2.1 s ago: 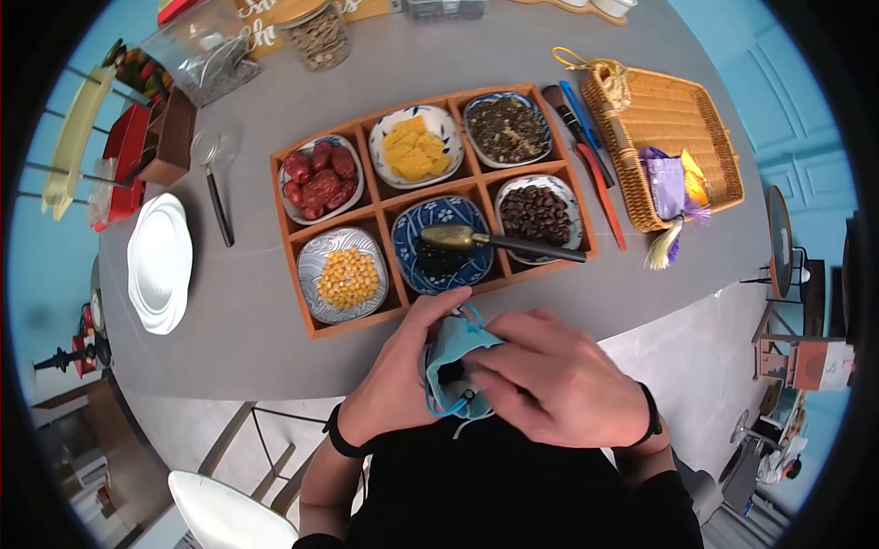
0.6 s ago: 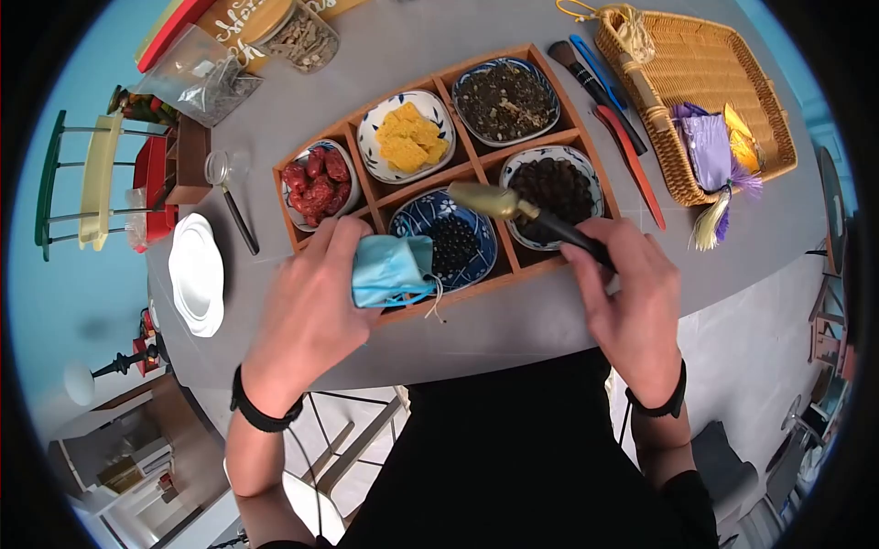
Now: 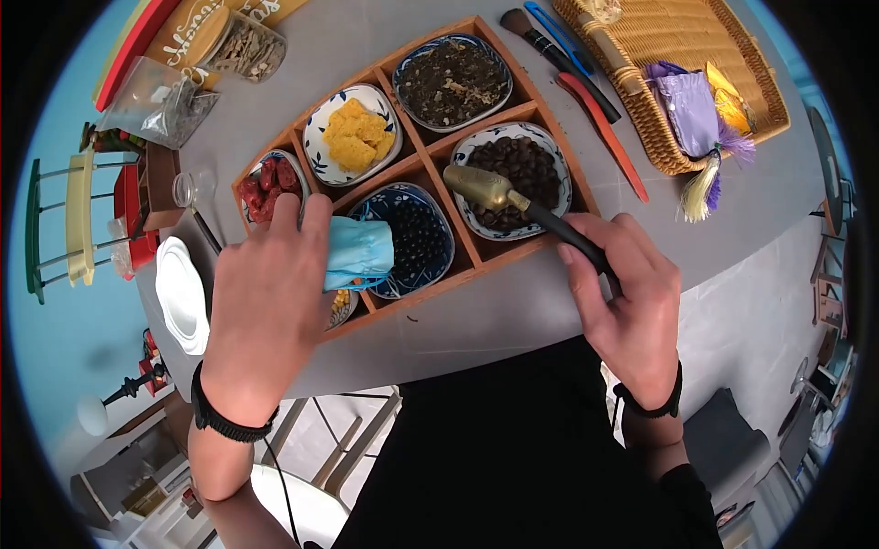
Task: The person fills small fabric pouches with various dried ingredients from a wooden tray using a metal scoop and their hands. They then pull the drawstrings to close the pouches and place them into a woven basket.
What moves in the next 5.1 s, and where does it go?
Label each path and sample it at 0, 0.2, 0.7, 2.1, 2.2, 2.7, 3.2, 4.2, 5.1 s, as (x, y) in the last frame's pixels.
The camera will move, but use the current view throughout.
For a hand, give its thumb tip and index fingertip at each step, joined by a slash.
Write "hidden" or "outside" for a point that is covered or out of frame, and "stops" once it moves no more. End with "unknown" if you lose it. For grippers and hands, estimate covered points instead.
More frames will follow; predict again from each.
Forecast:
light blue drawstring pouch: (357, 254) (341, 256) (306, 304) (266, 296) (260, 317) (305, 333) (326, 304) (327, 330) (335, 342)
brass scoop with black handle: (529, 209) (520, 219) (490, 256) (464, 218) (457, 214) (437, 222) (433, 298) (361, 327) (365, 347)
left hand: (306, 284)/(310, 233) (304, 287)/(297, 231) (324, 325)/(293, 257) (303, 317)/(255, 254) (298, 330)/(242, 266) (332, 351)/(270, 285) (346, 333)/(310, 262) (358, 369)/(321, 279) (347, 390)/(327, 280)
right hand: (572, 250)/(578, 226) (563, 259)/(566, 235) (544, 295)/(547, 257) (530, 227)/(515, 196) (528, 220)/(512, 185) (523, 237)/(503, 183) (568, 300)/(564, 254) (438, 381)/(392, 341) (450, 395)/(408, 365)

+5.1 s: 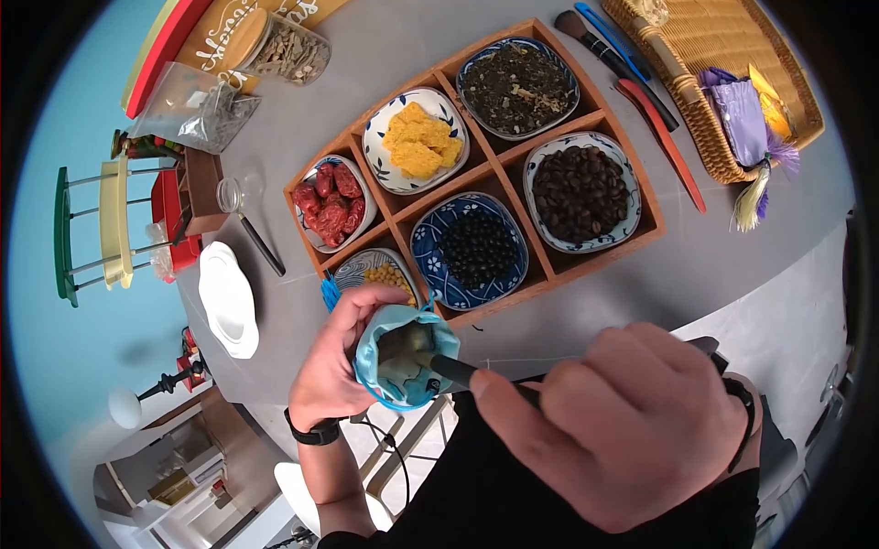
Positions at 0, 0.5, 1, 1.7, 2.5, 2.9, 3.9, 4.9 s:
light blue drawstring pouch: (405, 355) (432, 320) (443, 264) (404, 278) (391, 310) (287, 264) (740, 228) (739, 102)
brass scoop with black handle: (450, 368) (487, 336) (591, 258) (566, 261) (576, 295) (542, 241) (544, 213) (544, 213)
left hand: (416, 404)/(396, 292) (418, 350)/(417, 270) (393, 309)/(399, 228) (366, 329)/(361, 243) (386, 364)/(377, 262) (332, 315)/(344, 252) (708, 417)/(724, 316) (378, 349)/(375, 300)
right hand: (537, 414)/(504, 389) (541, 356)/(536, 349) (661, 305)/(665, 264) (646, 301)/(644, 265) (673, 327)/(677, 277) (627, 246)/(610, 227) (830, 294)/(840, 267) (746, 74)/(726, 45)

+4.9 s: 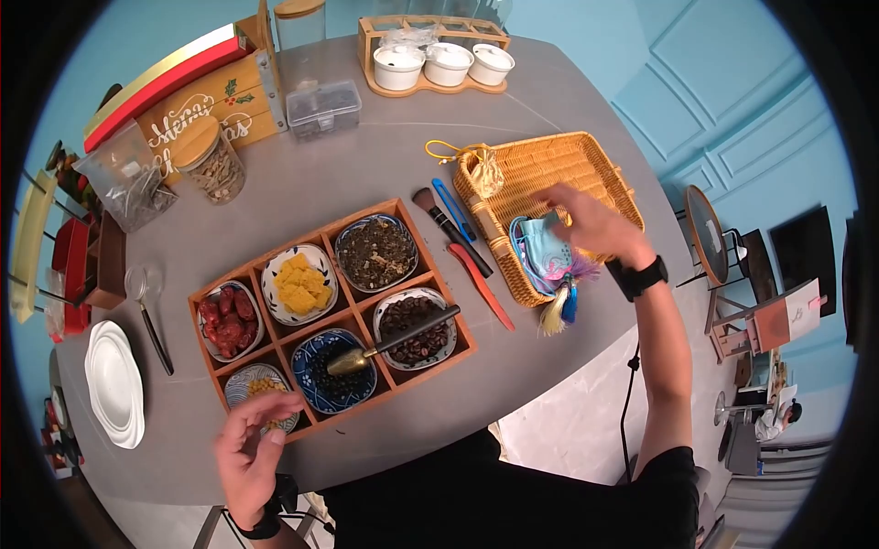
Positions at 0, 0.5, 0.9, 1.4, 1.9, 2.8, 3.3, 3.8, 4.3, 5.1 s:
pale gold drawstring pouch: (485, 172) (490, 164) (550, 323) (437, 446) (448, 448) (457, 422) (450, 409) (445, 424) (363, 462) (258, 455)
left hand: (281, 430)/(278, 395) (298, 456)/(294, 418) (434, 456)/(434, 410) (441, 453)/(441, 431) (451, 457)/(448, 438) (437, 423)/(426, 423) (456, 429)/(452, 430) (438, 432)/(430, 435) (344, 465)/(333, 441) (278, 479)/(261, 451)
right hand: (552, 224)/(540, 205) (490, 160)/(511, 163) (548, 333)/(562, 314) (461, 422)/(451, 406) (476, 448)/(469, 440) (482, 424)/(490, 426) (467, 435)/(472, 426) (453, 458)/(461, 435) (411, 487)/(393, 469) (301, 496)/(274, 439)

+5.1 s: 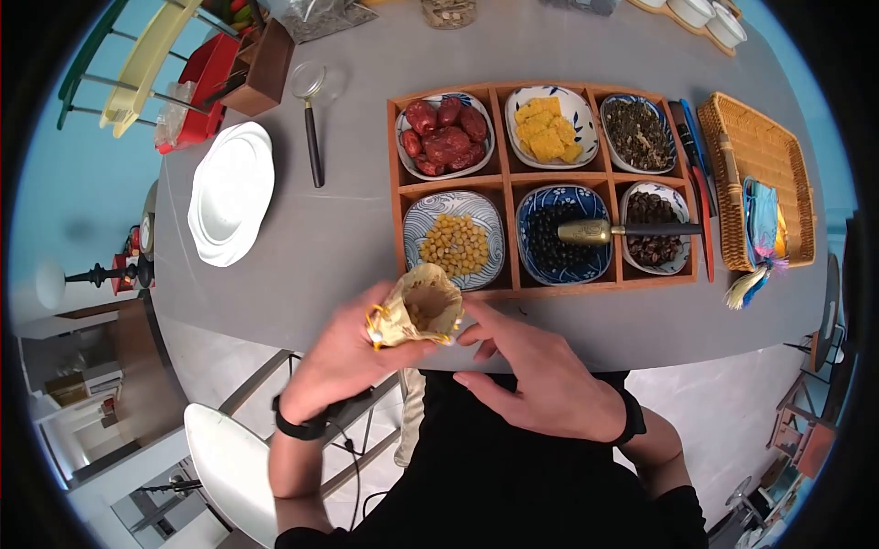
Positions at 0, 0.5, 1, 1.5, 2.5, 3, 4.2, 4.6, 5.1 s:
brass scoop with black handle: (628, 229) (628, 229) (628, 229) (628, 229) (628, 229) (628, 229) (625, 228) (636, 218) (527, 225)
pale gold drawstring pouch: (418, 307) (425, 245) (442, 242) (443, 251) (420, 337) (440, 332) (328, 294) (333, 302) (415, 325)
left hand: (435, 346)/(423, 304) (402, 274)/(398, 233) (392, 257)/(410, 219) (379, 273)/(405, 231) (433, 347)/(434, 289) (456, 376)/(450, 294) (383, 308)/(356, 269) (379, 322)/(351, 273) (400, 343)/(410, 283)
right hand: (464, 379)/(468, 292) (537, 360)/(537, 312) (569, 338)/(571, 294) (593, 330)/(598, 286) (534, 392)/(508, 354) (471, 377)/(476, 361) (676, 266)/(674, 241) (686, 256)/(689, 235) (567, 276)/(569, 246)

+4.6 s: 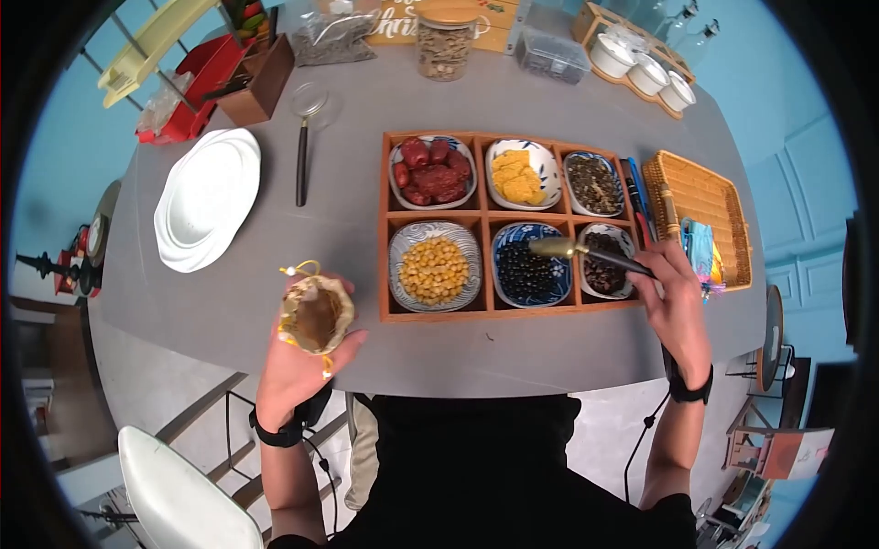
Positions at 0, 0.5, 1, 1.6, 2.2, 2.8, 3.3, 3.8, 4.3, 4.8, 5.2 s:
brass scoop with black handle: (591, 253) (501, 254) (496, 257) (479, 268) (512, 260) (526, 260) (501, 264) (490, 272) (533, 256) (532, 247) (486, 243)
pale gold drawstring pouch: (315, 314) (399, 340) (414, 345) (415, 344) (380, 299) (388, 298) (411, 331) (401, 324) (382, 299) (375, 297) (394, 310)
left hand: (360, 338)/(336, 286) (381, 359)/(399, 298) (394, 359)/(406, 306) (393, 361)/(411, 299) (362, 326)/(365, 259) (383, 327)/(377, 260) (386, 357)/(409, 296) (377, 354)/(396, 290) (378, 326)/(373, 263) (377, 327)/(379, 268) (376, 336)/(394, 277)
right hand: (637, 276)/(638, 260) (544, 289)/(547, 263) (529, 285)/(530, 262) (526, 259)/(516, 261) (583, 246)/(563, 252) (616, 295)/(610, 265) (541, 259)/(533, 255) (541, 246)/(524, 262) (617, 235)/(592, 245) (625, 261)/(603, 238) (524, 247)/(510, 232)

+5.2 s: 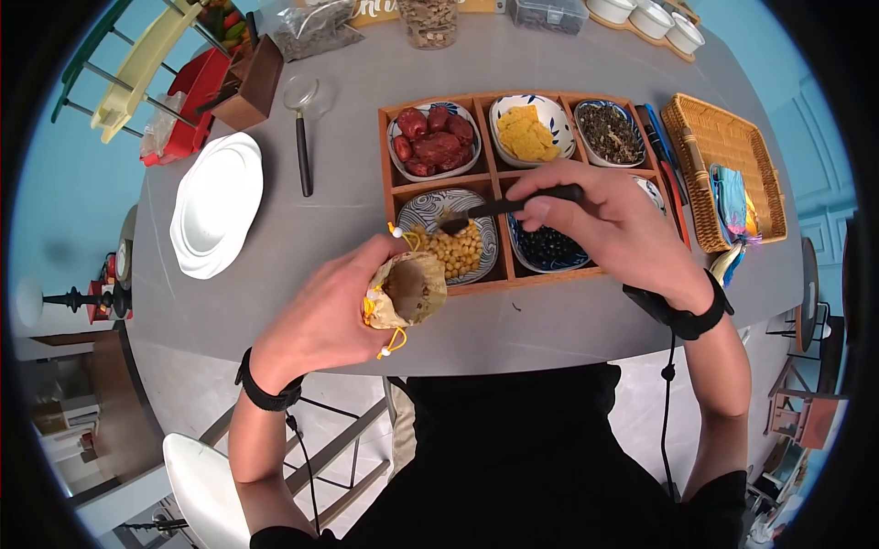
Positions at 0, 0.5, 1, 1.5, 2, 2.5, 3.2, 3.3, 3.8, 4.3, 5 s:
brass scoop with black handle: (497, 207) (508, 226) (516, 215) (490, 226) (499, 195) (505, 230) (538, 207) (551, 206) (523, 187) (506, 196) (514, 230)
pale gold drawstring pouch: (407, 290) (432, 312) (392, 297) (412, 266) (416, 296) (429, 304) (402, 284) (409, 279) (397, 278) (417, 291) (397, 286)
left hand: (391, 318)/(403, 255) (407, 335)/(420, 278) (396, 327)/(392, 255) (409, 301)/(395, 232) (399, 328)/(403, 265) (408, 330)/(420, 271) (399, 313)/(388, 252) (405, 309)/(391, 248) (407, 317)/(394, 245) (400, 319)/(409, 260) (396, 320)/(405, 266)
right hand: (533, 206)/(517, 191) (547, 198)/(532, 205) (577, 178)/(554, 197) (577, 196)/(545, 198) (539, 200)/(529, 184) (538, 198)/(526, 213) (620, 167)/(595, 179) (640, 163)/(612, 173) (597, 173)/(578, 169) (549, 187)/(536, 183) (567, 192)/(545, 209)

